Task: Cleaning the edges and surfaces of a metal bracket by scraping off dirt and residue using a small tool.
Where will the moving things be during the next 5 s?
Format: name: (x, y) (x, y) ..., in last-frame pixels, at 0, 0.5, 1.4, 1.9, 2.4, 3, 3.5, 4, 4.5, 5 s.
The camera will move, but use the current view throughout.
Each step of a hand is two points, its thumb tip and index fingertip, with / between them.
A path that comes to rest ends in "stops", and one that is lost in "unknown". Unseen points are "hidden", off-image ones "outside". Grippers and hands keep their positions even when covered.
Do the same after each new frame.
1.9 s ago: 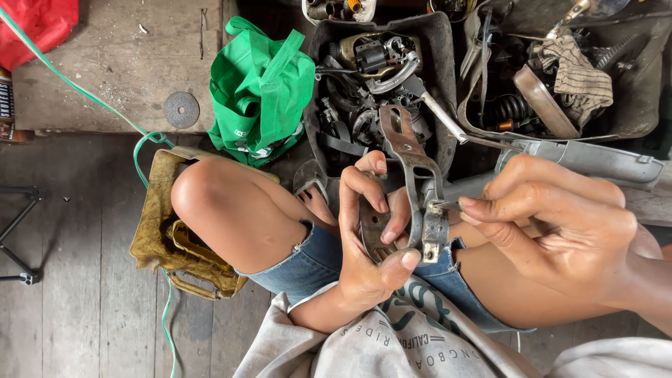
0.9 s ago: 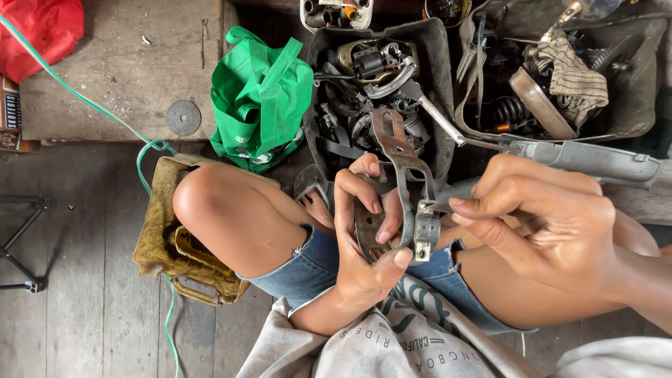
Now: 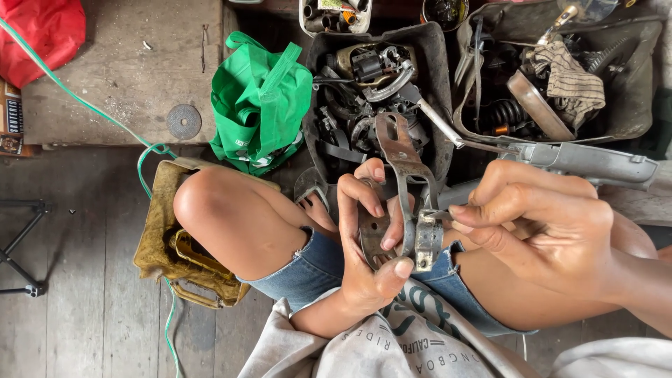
slotted rusty metal bracket: (405, 206) (410, 206) (417, 209) (416, 207) (413, 202) (416, 217) (412, 217) (409, 195) (422, 194) (425, 196)
small thin metal scraper blade: (440, 215) (443, 218) (450, 223) (447, 224) (439, 224) (458, 240) (448, 240) (436, 223) (456, 223) (459, 215)
left hand: (411, 263)/(376, 208) (412, 267)/(378, 209) (416, 270)/(381, 207) (418, 270)/(380, 207) (415, 263)/(376, 211) (411, 281)/(394, 193) (419, 286)/(443, 219) (437, 250)/(431, 213) (449, 263)/(452, 251) (450, 264)/(455, 247)
right hand: (465, 230)/(470, 230) (468, 241)/(475, 241) (470, 239)/(482, 238) (464, 234)/(478, 239) (464, 234)/(466, 238) (468, 244)/(473, 222) (460, 241)/(465, 228) (453, 217)/(463, 206) (485, 220)/(472, 221) (473, 228)/(483, 215)

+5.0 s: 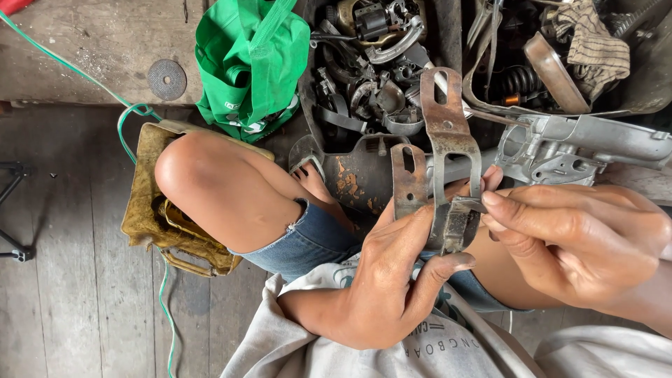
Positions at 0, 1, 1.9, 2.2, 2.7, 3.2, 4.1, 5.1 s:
small thin metal scraper blade: (472, 202) (464, 214) (473, 224) (474, 226) (461, 218) (459, 215) (473, 209) (466, 208)
left hand: (464, 259)/(470, 240) (468, 260)/(467, 236) (472, 269)/(471, 236) (475, 270)/(472, 222) (464, 264)/(464, 230) (465, 259)/(467, 229) (472, 262)/(475, 238) (460, 261)/(467, 219)
right hand: (487, 216)/(501, 203) (479, 213)/(493, 214) (486, 231)/(504, 238) (480, 239)/(500, 236) (491, 217)/(490, 214) (478, 223)/(486, 228) (493, 226)/(504, 213) (499, 215)/(501, 206)

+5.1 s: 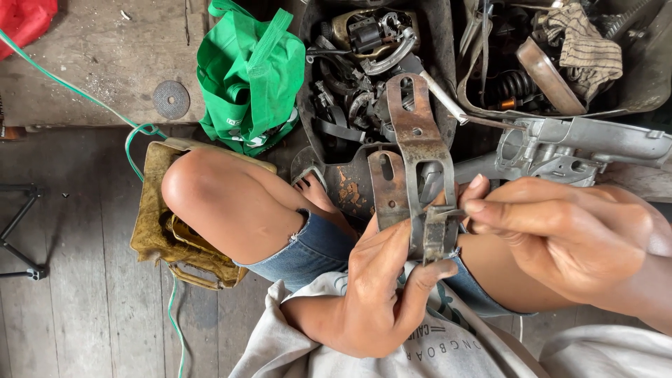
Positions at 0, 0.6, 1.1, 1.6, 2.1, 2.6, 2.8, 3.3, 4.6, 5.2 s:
small thin metal scraper blade: (455, 212) (505, 208) (494, 224) (457, 230) (455, 215) (444, 205) (443, 204) (432, 228) (442, 218) (443, 223)
left hand: (448, 264)/(453, 223) (452, 264)/(450, 239) (442, 243)/(419, 201) (447, 270)/(451, 247) (453, 266)/(456, 232) (449, 254)/(449, 207) (448, 253)/(447, 202) (450, 253)/(448, 203) (453, 263)/(454, 227) (441, 251)/(448, 208)
right hand: (488, 219)/(488, 209) (523, 218)/(516, 197) (525, 225)/(513, 208) (493, 243)/(487, 225) (498, 230)/(471, 220) (491, 221)/(462, 211) (488, 222)/(460, 213) (463, 234)/(453, 227) (472, 223)/(463, 224) (478, 236)/(473, 225)

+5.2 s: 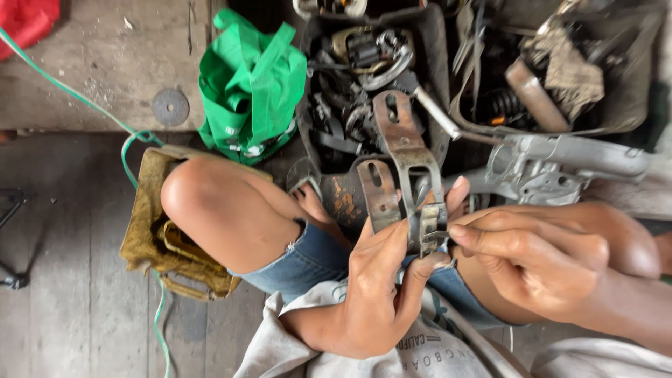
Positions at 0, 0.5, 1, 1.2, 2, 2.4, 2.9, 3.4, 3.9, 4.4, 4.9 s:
slotted rusty metal bracket: (406, 192) (474, 141) (461, 129) (455, 130) (462, 141) (459, 146) (469, 144) (469, 152) (467, 155) (461, 151) (466, 148)
small thin metal scraper blade: (440, 234) (483, 202) (489, 184) (481, 185) (491, 186) (487, 195) (490, 195) (487, 205) (487, 200) (488, 186) (483, 192)
left hand: (441, 259)/(446, 217) (485, 251)/(511, 190) (485, 237)/(518, 163) (471, 225)/(498, 160) (474, 236)/(500, 191) (482, 236)/(501, 177) (494, 239)/(512, 185) (481, 245)/(502, 178) (480, 245)/(497, 174) (471, 241)/(497, 189) (480, 236)/(501, 176)
right hand: (473, 246)/(469, 236) (511, 198)/(523, 187) (526, 190)/(529, 176) (528, 194)/(524, 176) (516, 193)/(528, 190) (523, 206)/(518, 199) (519, 199)/(523, 201) (528, 205)/(515, 203) (529, 206)/(518, 200) (525, 197)/(523, 186) (523, 205)/(516, 191)

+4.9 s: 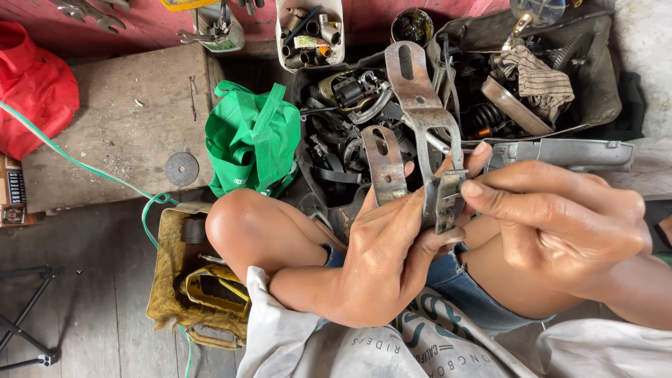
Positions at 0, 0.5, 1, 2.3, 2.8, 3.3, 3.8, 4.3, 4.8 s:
slotted rusty metal bracket: (424, 159) (425, 157) (437, 159) (414, 173) (431, 172) (423, 171) (422, 161) (438, 165) (442, 168)
small thin metal scraper blade: (454, 195) (448, 204) (452, 208) (454, 219) (452, 217) (454, 211) (446, 212) (458, 216) (457, 220)
left hand: (451, 232)/(455, 177) (445, 232)/(455, 181) (450, 232)/(462, 199) (445, 243)/(450, 229) (452, 242)/(454, 191) (453, 248)/(458, 221) (440, 238)/(456, 210) (453, 242)/(465, 214) (451, 244)/(461, 232)
right hand: (492, 202)/(479, 190) (491, 209)/(471, 199) (489, 207)/(473, 202) (486, 210)/(470, 215) (490, 217)/(470, 213) (496, 206)/(474, 205) (482, 221)/(466, 208) (499, 218)/(483, 211) (493, 229)/(481, 219)

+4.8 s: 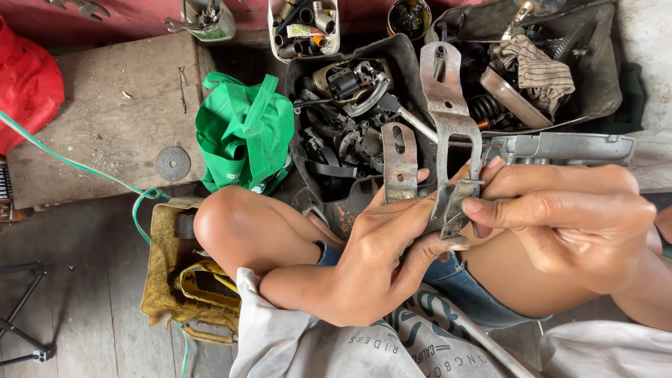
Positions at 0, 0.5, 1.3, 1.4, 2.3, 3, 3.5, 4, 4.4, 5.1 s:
slotted rusty metal bracket: (442, 164) (432, 157) (442, 154) (439, 152) (428, 150) (422, 154) (423, 155) (428, 159) (432, 161) (426, 158)
small thin metal scraper blade: (457, 216) (455, 209) (454, 209) (454, 206) (446, 198) (460, 218) (452, 217) (457, 220) (462, 220) (453, 216)
left hand: (451, 242)/(462, 230) (451, 236)/(464, 203) (441, 231)/(458, 213) (446, 231)/(462, 202) (454, 225)/(468, 180) (450, 234)/(464, 200) (446, 232)/(459, 204) (451, 234)/(463, 185) (450, 234)/(468, 192) (449, 234)/(461, 186)
right hand: (494, 225)/(481, 215) (494, 211)/(474, 203) (495, 218)/(475, 209) (492, 212)/(473, 204) (488, 207)/(469, 200) (501, 212)/(487, 212) (490, 210)/(478, 211) (491, 217)/(482, 217) (499, 213)/(487, 217) (490, 219)/(477, 222)

